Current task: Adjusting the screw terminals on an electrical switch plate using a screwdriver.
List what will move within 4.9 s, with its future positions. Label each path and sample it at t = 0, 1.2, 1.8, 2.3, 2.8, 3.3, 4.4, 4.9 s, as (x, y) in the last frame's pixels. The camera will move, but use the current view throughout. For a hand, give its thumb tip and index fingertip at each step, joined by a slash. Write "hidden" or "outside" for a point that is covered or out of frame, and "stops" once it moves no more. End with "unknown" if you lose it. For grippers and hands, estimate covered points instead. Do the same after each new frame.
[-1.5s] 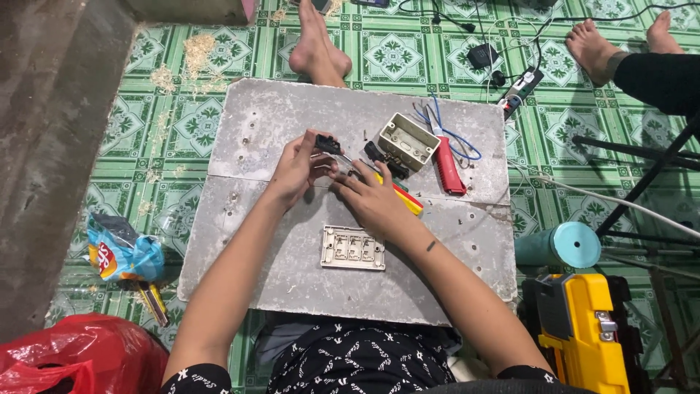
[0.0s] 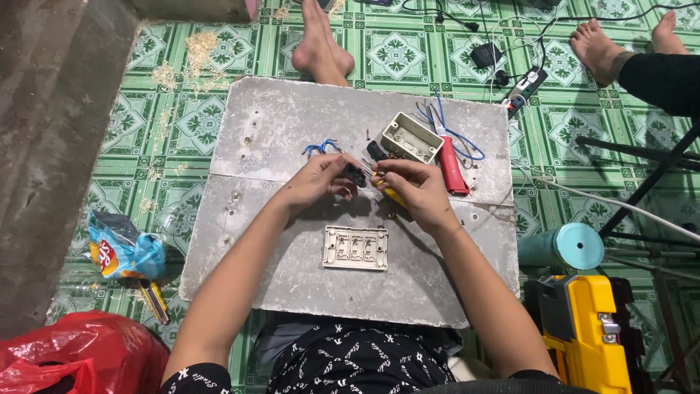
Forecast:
black switch module: (354, 175) (362, 190) (364, 193) (365, 192) (360, 171) (359, 164) (362, 173) (365, 179)
left hand: (345, 155)/(360, 168) (357, 173)/(369, 188) (361, 171)/(369, 190) (363, 173)/(365, 190) (352, 162)/(361, 163) (354, 170)/(356, 150) (358, 182)/(367, 155) (360, 189)/(368, 164)
right hand: (388, 175)/(381, 162) (379, 181)/(375, 179) (370, 187)/(368, 181) (373, 183)/(365, 183) (399, 179)/(397, 175) (385, 206)/(385, 200) (384, 189)/(377, 188) (378, 193)/(375, 190)

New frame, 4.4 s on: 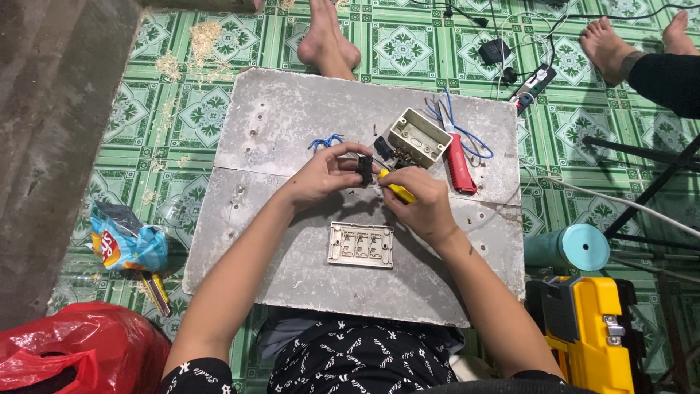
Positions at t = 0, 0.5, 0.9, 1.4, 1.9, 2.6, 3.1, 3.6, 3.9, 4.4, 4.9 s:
right hand: (388, 186)/(381, 184) (381, 189)/(378, 186) (379, 192)/(376, 189) (386, 184)/(383, 180) (398, 198)/(402, 192) (404, 235)/(396, 221) (395, 229)/(382, 217) (395, 225)/(384, 217) (394, 225)/(386, 214) (395, 195)/(388, 191) (390, 194)/(386, 182)

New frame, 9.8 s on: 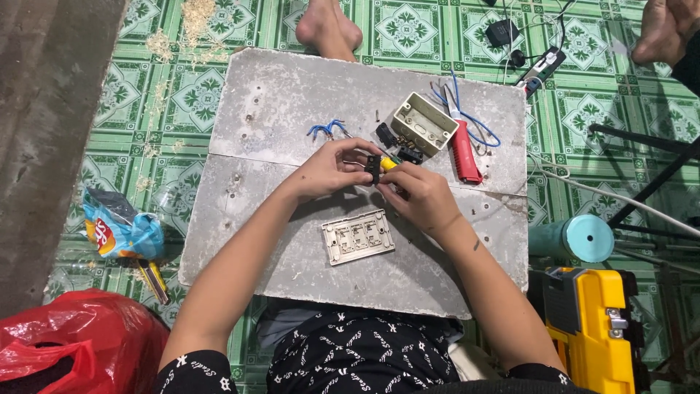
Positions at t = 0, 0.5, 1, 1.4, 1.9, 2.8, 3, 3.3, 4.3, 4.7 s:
green-handled screwdriver: hidden hidden (405, 170) (403, 170) (411, 159) (414, 175) (413, 175) (412, 176) (413, 183) (411, 182)
yellow and red screwdriver: (388, 164) (388, 164) (388, 164) (399, 187) stops
right hand: (384, 188)/(384, 182) (408, 166)/(408, 163) (416, 169)/(416, 164) (413, 182)/(416, 171) (409, 163)/(415, 153) (413, 175)/(422, 166) (410, 176)/(419, 166) (407, 182)/(420, 166) (410, 183)/(419, 170) (414, 187)/(423, 175)

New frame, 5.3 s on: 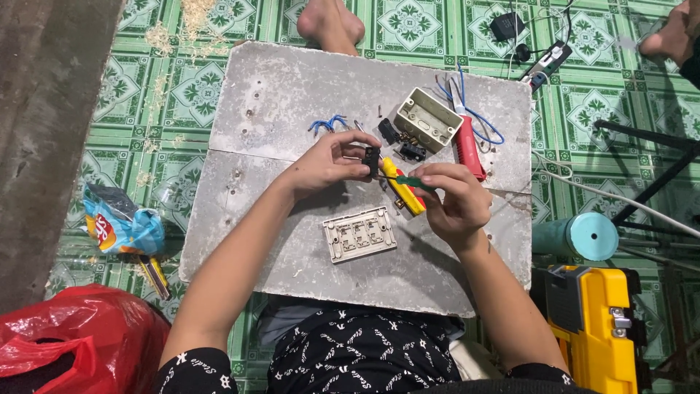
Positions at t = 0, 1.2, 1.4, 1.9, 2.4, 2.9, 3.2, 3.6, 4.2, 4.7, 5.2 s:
right hand: (414, 185)/(421, 176) (415, 188)/(417, 188) (415, 187)/(417, 187) (412, 188)/(416, 187) (414, 190)/(416, 190) (416, 191)/(419, 189) (416, 189)/(419, 187) (415, 187)/(418, 185) (425, 180)/(422, 176) (421, 181)/(421, 177) (416, 185)/(418, 184)

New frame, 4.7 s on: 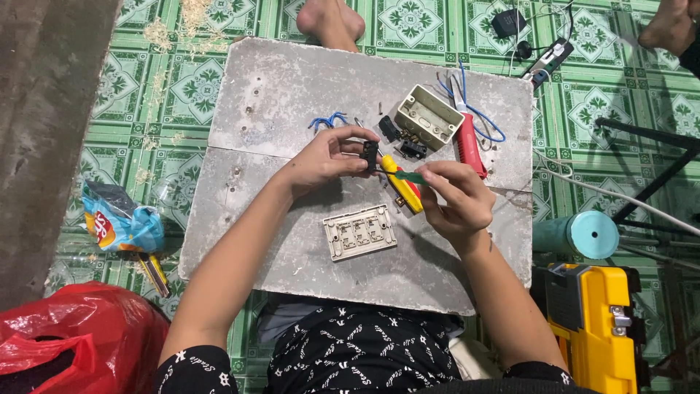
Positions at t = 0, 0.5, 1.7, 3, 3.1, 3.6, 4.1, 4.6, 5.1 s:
black switch module: (370, 153) (368, 153) (368, 154) (348, 133) stops
green-handled screwdriver: (407, 176) (405, 177) (409, 177) (416, 150) (414, 152) (401, 157) stops
left hand: (365, 164)/(375, 137) (363, 163)/(373, 136) (364, 164)/(375, 137) (357, 150)/(352, 116) (358, 148)/(353, 116) stops
right hand: (421, 178)/(422, 175) (416, 183)/(418, 182) (418, 183)/(420, 166) (430, 158)/(427, 150) (429, 161)/(423, 151) (414, 166)/(408, 158) (411, 165)/(406, 157) (411, 163)/(406, 154) (408, 163)/(401, 151)

